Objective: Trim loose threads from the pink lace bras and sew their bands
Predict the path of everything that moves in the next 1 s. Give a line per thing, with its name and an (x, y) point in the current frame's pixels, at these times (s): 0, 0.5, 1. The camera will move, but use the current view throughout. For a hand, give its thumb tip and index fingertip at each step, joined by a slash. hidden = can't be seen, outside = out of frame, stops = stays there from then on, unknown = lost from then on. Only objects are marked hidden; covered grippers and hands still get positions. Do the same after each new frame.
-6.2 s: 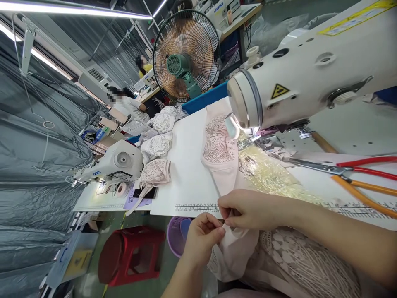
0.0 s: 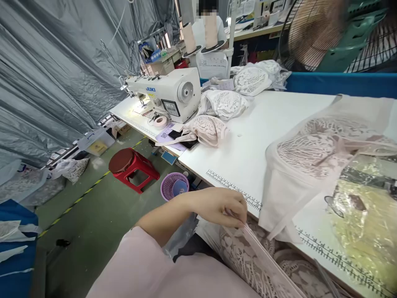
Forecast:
pink lace bra: (254, 263) (262, 273) (261, 267)
left hand: (243, 228)/(239, 230) (272, 242)/(273, 243) (295, 265)/(275, 239)

